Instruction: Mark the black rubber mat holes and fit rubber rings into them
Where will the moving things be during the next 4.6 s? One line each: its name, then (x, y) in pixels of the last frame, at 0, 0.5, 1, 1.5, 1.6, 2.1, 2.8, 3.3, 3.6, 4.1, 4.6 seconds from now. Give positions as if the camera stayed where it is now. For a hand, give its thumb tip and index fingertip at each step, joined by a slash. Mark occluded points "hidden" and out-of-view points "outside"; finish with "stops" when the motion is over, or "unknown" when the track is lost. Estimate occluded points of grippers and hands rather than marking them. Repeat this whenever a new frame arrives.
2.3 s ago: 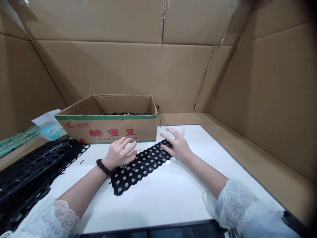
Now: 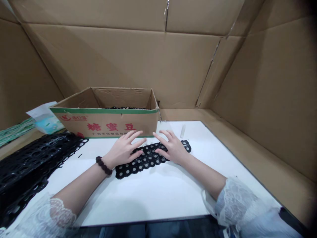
black perforated rubber mat: (151, 157) (151, 158) (163, 158) (164, 159) (164, 159) (164, 160) (166, 159) (166, 159) (166, 158) (165, 159) (169, 158)
left hand: (141, 151)/(144, 142) (137, 149)/(132, 153) (142, 154)/(137, 149) (134, 148)/(139, 145) (134, 146)/(139, 141) (138, 145)/(143, 140) (139, 148)/(143, 144) (141, 150)/(140, 146) (137, 150)/(141, 148) (114, 123)/(115, 124) (140, 141)/(141, 142)
right hand: (156, 150)/(154, 136) (159, 145)/(160, 147) (163, 143)/(168, 144) (154, 153)/(159, 151) (152, 152)/(155, 147) (143, 145)/(142, 144) (143, 150)/(140, 147) (145, 148)/(142, 148) (141, 155)/(141, 151) (147, 147)/(149, 149) (148, 147)/(144, 146)

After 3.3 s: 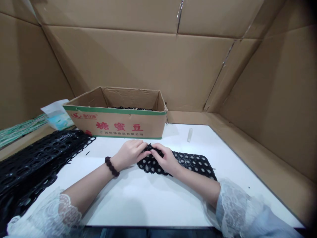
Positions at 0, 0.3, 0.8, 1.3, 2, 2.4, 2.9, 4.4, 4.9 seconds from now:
left hand: (148, 152)/(147, 148) (145, 152)/(149, 150) (123, 123)/(125, 125) (148, 143)/(149, 143) (139, 107)/(140, 107) (154, 152)/(146, 146) (150, 147)/(146, 151) (153, 151)/(146, 146) (151, 148)/(146, 147)
right hand: (153, 150)/(149, 150) (148, 157)/(149, 153) (155, 150)/(156, 152) (155, 149)/(152, 148) (154, 149)/(153, 151) (159, 144)/(157, 146) (155, 147)/(154, 152) (160, 143)/(161, 151) (155, 147)/(156, 146)

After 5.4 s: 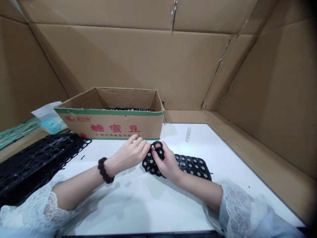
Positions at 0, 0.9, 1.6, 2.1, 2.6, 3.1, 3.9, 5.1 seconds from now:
left hand: (145, 149)/(143, 151) (150, 158)/(142, 149) (146, 150)/(148, 151) (120, 111)/(126, 107) (151, 164)/(148, 150) (146, 148)/(150, 147) (143, 151)/(149, 154) (123, 103)/(131, 99)
right hand: (154, 150)/(156, 150) (156, 147)/(159, 146) (152, 149)/(156, 152) (152, 151)/(157, 155) (156, 145)/(159, 149) (148, 155)/(152, 156) (153, 148)/(152, 152) (153, 147)/(159, 153)

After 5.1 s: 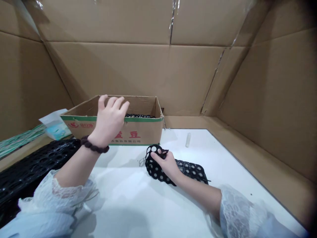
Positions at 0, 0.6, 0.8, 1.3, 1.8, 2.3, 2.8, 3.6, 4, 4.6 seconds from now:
black perforated rubber mat: (175, 170) (176, 169) (175, 169) (172, 169) (176, 170) (174, 170) (170, 169) (166, 170) stops
left hand: (124, 111)/(132, 107) (150, 154)/(148, 152) (152, 153)/(149, 155) (113, 107)/(112, 96) (156, 158)/(152, 152) (150, 153)/(149, 156) (107, 105)/(105, 90) (152, 151)/(151, 153) unknown
right hand: (152, 153)/(158, 158) (155, 150)/(155, 156) (156, 149)/(158, 157) (152, 155)/(155, 158) (156, 148)/(159, 156) (153, 155)/(150, 154) (154, 154)/(154, 155) (155, 154)/(157, 159) (152, 157)/(150, 158) (152, 144)/(153, 149)

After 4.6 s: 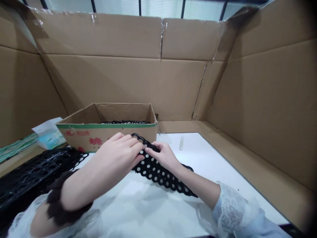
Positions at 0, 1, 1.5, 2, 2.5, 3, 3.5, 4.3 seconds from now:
black perforated rubber mat: (159, 170) (153, 172) (150, 169) (147, 170) (147, 166) (143, 173) (143, 169) (143, 172)
left hand: (143, 156)/(142, 153) (97, 104)/(96, 98) (145, 140)/(146, 143) unknown
right hand: (147, 148)/(148, 153) (152, 142)/(157, 151) (148, 141)/(149, 143) (147, 148)/(150, 150) (150, 146)/(152, 145) (145, 153)/(144, 153) (147, 151)/(147, 151) (143, 159)/(143, 160)

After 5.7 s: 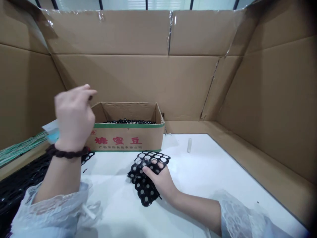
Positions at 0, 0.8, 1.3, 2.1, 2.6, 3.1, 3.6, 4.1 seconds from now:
black perforated rubber mat: (146, 177) (146, 178) (143, 178) (142, 172) (144, 177) (144, 179) (146, 175) (148, 176)
left hand: (97, 107)/(102, 106) (143, 153)/(143, 158) (106, 112)/(105, 105) (135, 128)/(136, 127) (147, 146)/(145, 141) (149, 144)/(148, 148) (130, 127)/(131, 122) (147, 152)/(147, 157)
right hand: (145, 165)/(147, 167) (148, 162)/(146, 162) (146, 165)/(146, 162) (150, 163)/(147, 164) (152, 157)/(152, 162) (153, 160)/(155, 165) (156, 155)/(156, 160) (150, 159)/(151, 155)

